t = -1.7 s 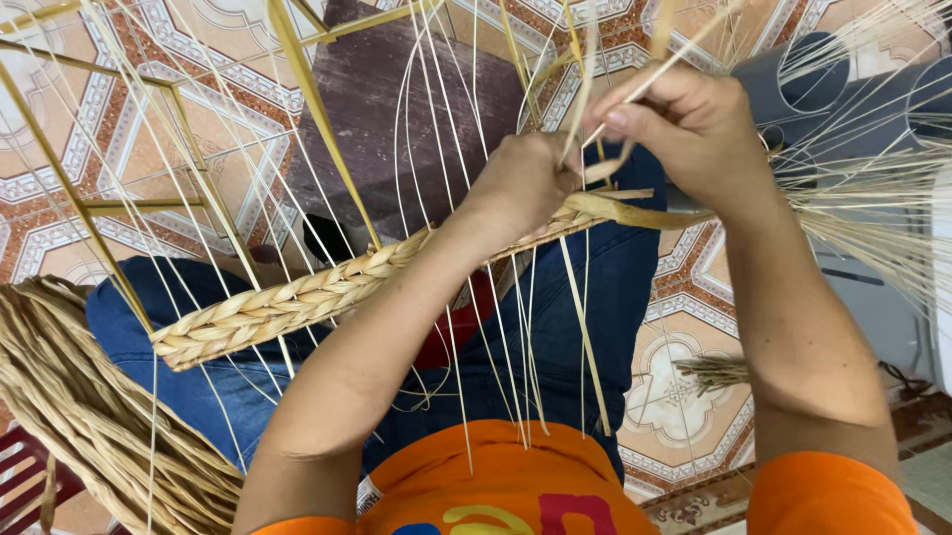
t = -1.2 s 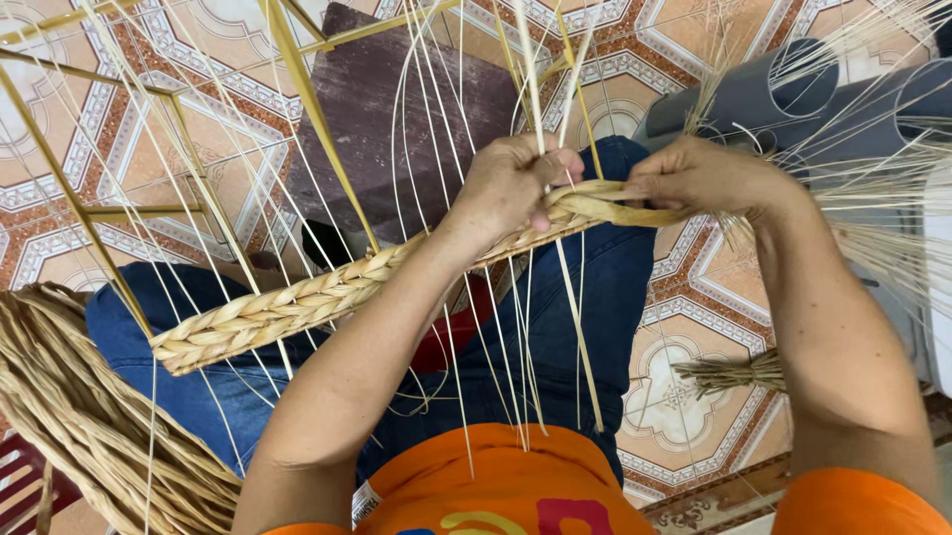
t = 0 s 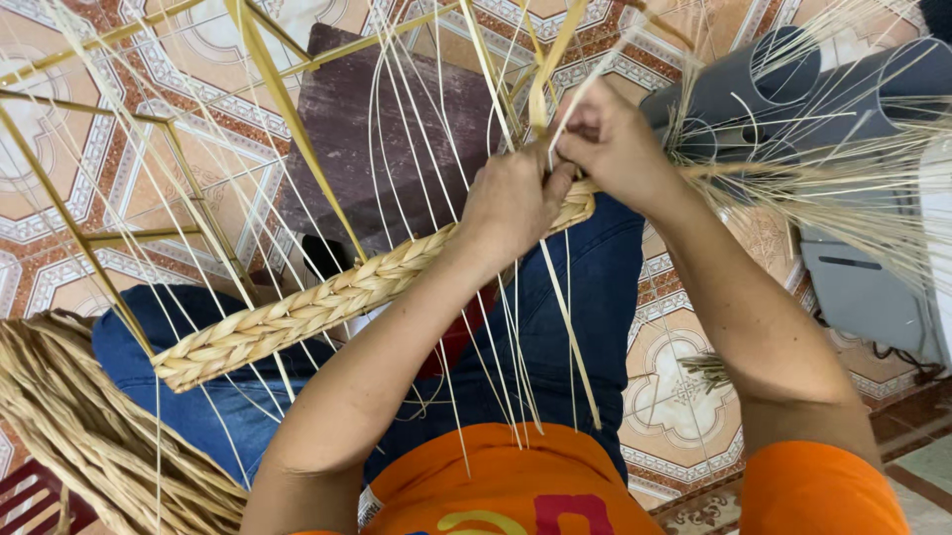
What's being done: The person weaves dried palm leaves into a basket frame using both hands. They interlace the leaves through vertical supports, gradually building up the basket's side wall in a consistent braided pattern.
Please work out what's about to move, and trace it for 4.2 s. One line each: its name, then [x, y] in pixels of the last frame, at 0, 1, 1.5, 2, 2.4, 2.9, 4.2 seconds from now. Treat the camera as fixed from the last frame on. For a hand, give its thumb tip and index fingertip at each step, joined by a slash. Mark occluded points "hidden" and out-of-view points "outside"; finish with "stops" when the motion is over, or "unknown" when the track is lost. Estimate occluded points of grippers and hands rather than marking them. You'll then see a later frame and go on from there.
dried palm leaf strand: [553, 59] [599, 95] [676, 71] [675, 117] stops
left hand: [567, 171]/[559, 174] [459, 95]/[488, 104] [439, 110]/[456, 99] [458, 165]/[467, 150] [492, 196]/[505, 177] [595, 281]/[616, 233] [475, 283]/[509, 278]
right hand: [559, 129]/[558, 112] [625, 82]/[612, 81] [687, 94]/[676, 96] [885, 86]/[866, 88] [691, 177]/[707, 153] [761, 194]/[793, 213] [483, 335]/[481, 356]

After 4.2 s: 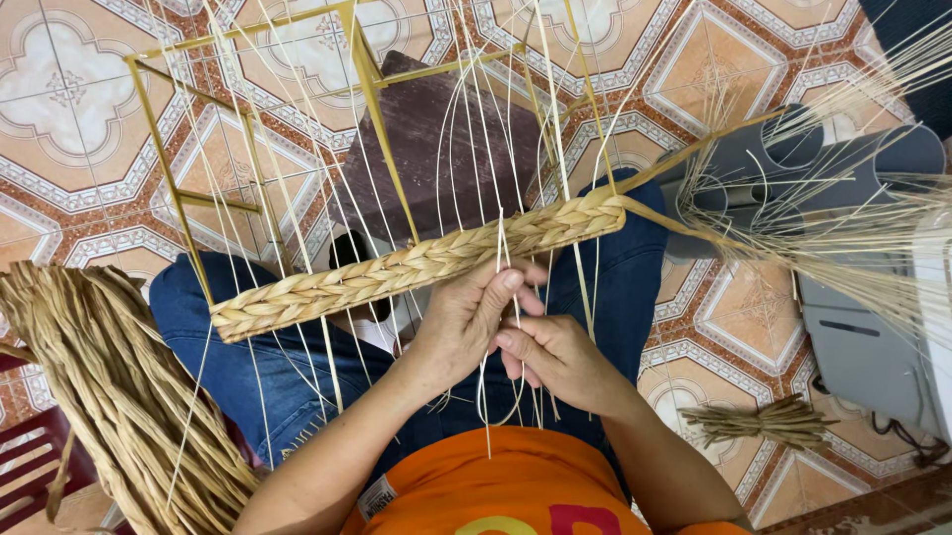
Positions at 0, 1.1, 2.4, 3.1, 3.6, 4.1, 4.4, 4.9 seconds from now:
yellow basket frame with braided wall: [421, 263] [401, 279] [392, 280] [396, 280] [394, 277] [396, 281] stops
dried palm leaf strand: [692, 149] [692, 149] [698, 151] [635, 114] [611, 107] [594, 120] [630, 124] [676, 122]
dried palm leaf strand: [707, 235] [707, 235] [707, 235] [618, 218] [729, 166] [672, 152] [571, 119] [578, 151]
thin pale reed: [506, 267] [759, 218] hidden hidden hidden hidden hidden hidden
left hand: [508, 279]/[537, 280] [597, 208]/[596, 205] [593, 190]/[627, 166] [639, 172]/[599, 189] [611, 198]/[591, 198] [586, 175]/[570, 174] [578, 162]/[574, 157] [576, 198]/[576, 182]
right hand: [503, 336]/[498, 356] [928, 242]/[912, 258] [621, 202]/[620, 196] [620, 222]/[608, 214] [597, 201]/[608, 188] [606, 204]/[590, 180] [616, 216]/[604, 178] [621, 168]/[620, 159]

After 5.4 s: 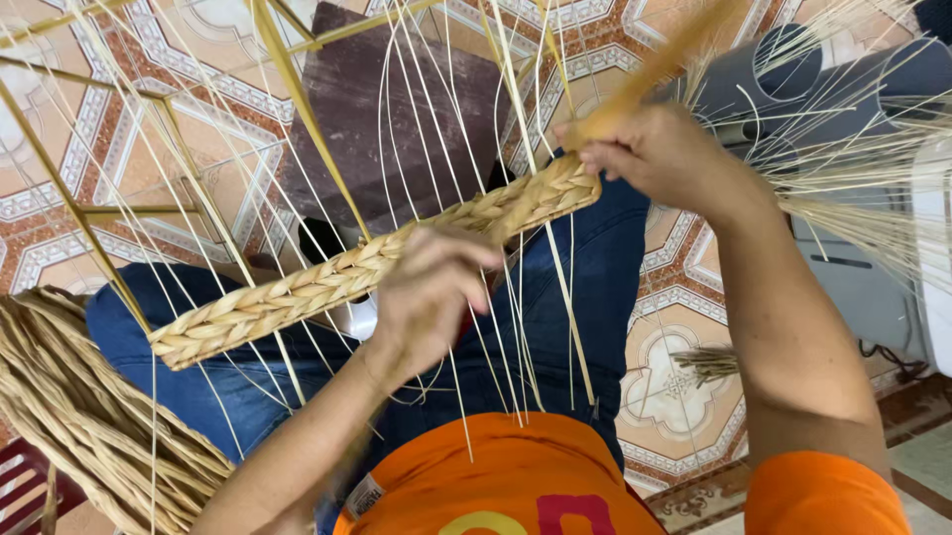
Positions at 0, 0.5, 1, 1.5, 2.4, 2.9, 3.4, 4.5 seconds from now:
dried palm leaf strand: [654, 74] [485, 47] [418, 121] [248, 111] [234, 269] [234, 269] [234, 269] [351, 30]
dried palm leaf strand: [503, 227] [410, 279] [410, 279] [410, 279] [556, 45] [389, 78] [438, 195] [335, 233]
left hand: [470, 276]/[484, 302] [551, 150]/[565, 142] [540, 137]/[523, 76] [530, 178]/[537, 164] [537, 112]/[525, 132] [509, 131]/[509, 89] [413, 212]/[408, 199] [515, 77]/[518, 107]
right hand: [580, 157]/[557, 133] [568, 137]/[561, 131] [557, 149]/[544, 147] [571, 95]/[567, 94] [558, 122]/[551, 120] [539, 142]/[529, 152] [531, 128]/[526, 121] [537, 132]/[536, 128]

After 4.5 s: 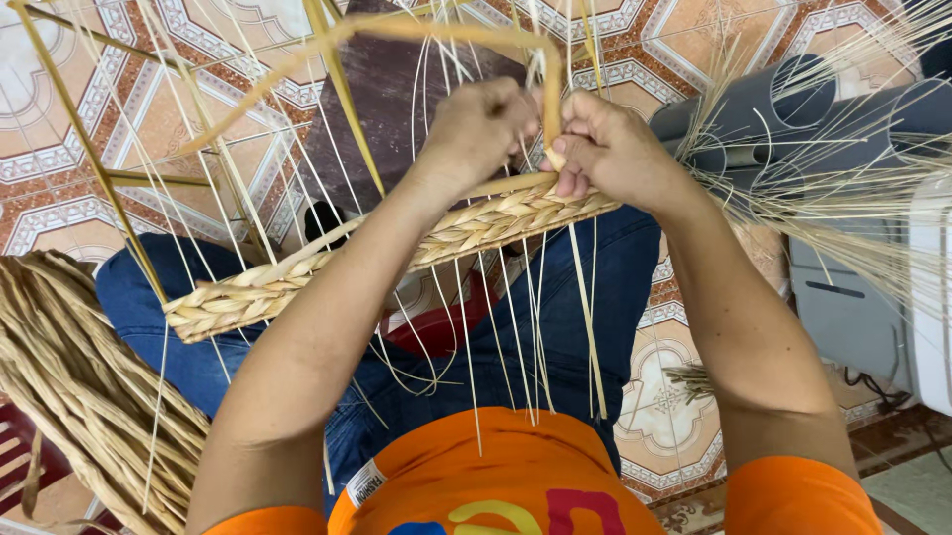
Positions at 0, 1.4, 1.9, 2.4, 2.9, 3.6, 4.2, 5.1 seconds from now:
dried palm leaf strand: [416, 28] [434, 211] [425, 200] [507, 66] [298, 236] [445, 200] [418, 21] [413, 220]
dried palm leaf strand: [350, 227] [350, 227] [459, 176] [323, 208] stops
left hand: [539, 89]/[537, 118] [440, 206]/[425, 232] [440, 179]/[449, 165] [496, 83]/[493, 130] [457, 187]/[432, 168] [443, 223]/[463, 198] [483, 100]/[491, 114] [417, 212]/[399, 226]
right hand: [554, 143]/[553, 139] [522, 148]/[526, 144] [501, 180]/[492, 168] [527, 148]/[520, 140] [503, 161]/[502, 157] [510, 127]/[499, 132] [509, 142]/[502, 139] [481, 163]/[489, 154]

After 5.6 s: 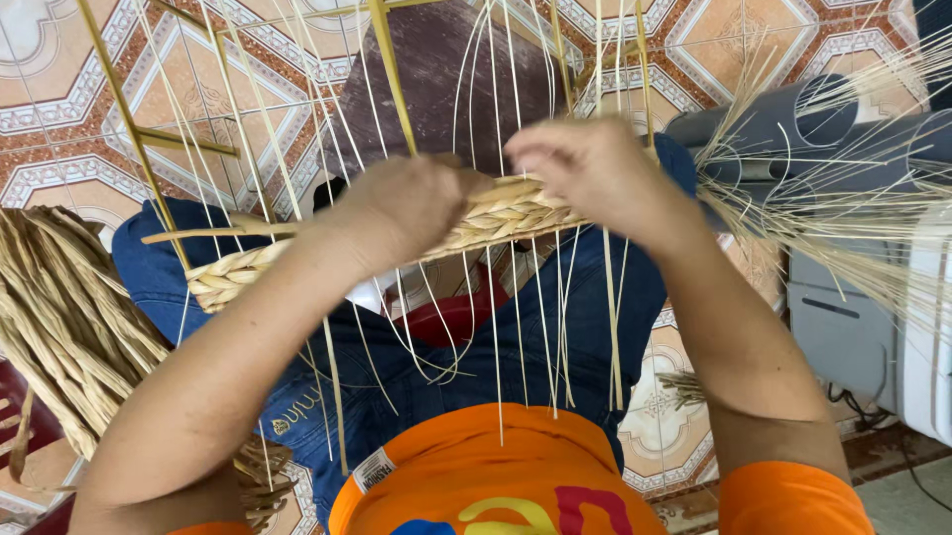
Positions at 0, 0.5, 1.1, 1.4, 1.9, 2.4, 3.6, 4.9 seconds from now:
dried palm leaf strand: [283, 229] [427, 247] [427, 247] [427, 247] [427, 247] [427, 247] [503, 182] [411, 100]
dried palm leaf strand: [431, 140] [507, 88] [480, 85] [437, 110] [404, 210] [372, 217] [302, 204] [257, 161]
left hand: [452, 215]/[477, 186] [505, 145]/[517, 140] [445, 179]/[495, 111] [427, 187]/[420, 181] [408, 217]/[373, 219] [340, 230]/[327, 238] [469, 55]/[489, 116] [452, 175]/[422, 202]
right hand: [525, 156]/[512, 156] [523, 160]/[523, 163] [516, 188]/[504, 190] [502, 169]/[496, 171] [496, 179]/[498, 167] [508, 163]/[511, 168] [501, 163]/[496, 152] [487, 174]/[489, 175]

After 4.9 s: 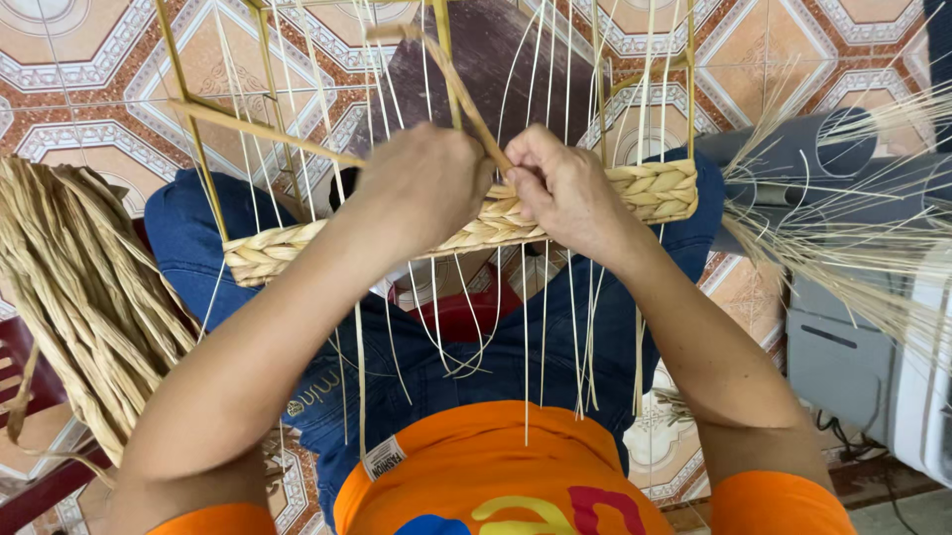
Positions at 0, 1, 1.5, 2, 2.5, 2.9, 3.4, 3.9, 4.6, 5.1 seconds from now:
dried palm leaf strand: [458, 89] [445, 212] [270, 171] [333, 166] [382, 161] [415, 159] [436, 107] [415, 223] [362, 218] [362, 218]
dried palm leaf strand: [290, 140] [439, 231] [464, 187] [466, 83] [346, 196] [246, 211] [442, 228] stops
dried palm leaf strand: hidden hidden hidden hidden hidden hidden hidden [13, 398] [13, 398] outside
left hand: [481, 168]/[448, 194] [432, 219]/[417, 213] [442, 190]/[436, 172] [448, 150]/[434, 81] [357, 197]/[386, 192] [376, 218]/[382, 219] [440, 162]/[452, 175] [400, 227]/[382, 227] [124, 280]/[113, 285] [69, 292]/[87, 304]
right hand: [514, 170]/[516, 172] [485, 164]/[485, 162] [470, 191]/[465, 185] [486, 168]/[485, 158] [485, 163]/[469, 146] [446, 179]/[453, 180] [459, 174]/[457, 175] [458, 179]/[457, 173] [574, 208]/[567, 191] [551, 215]/[538, 195]

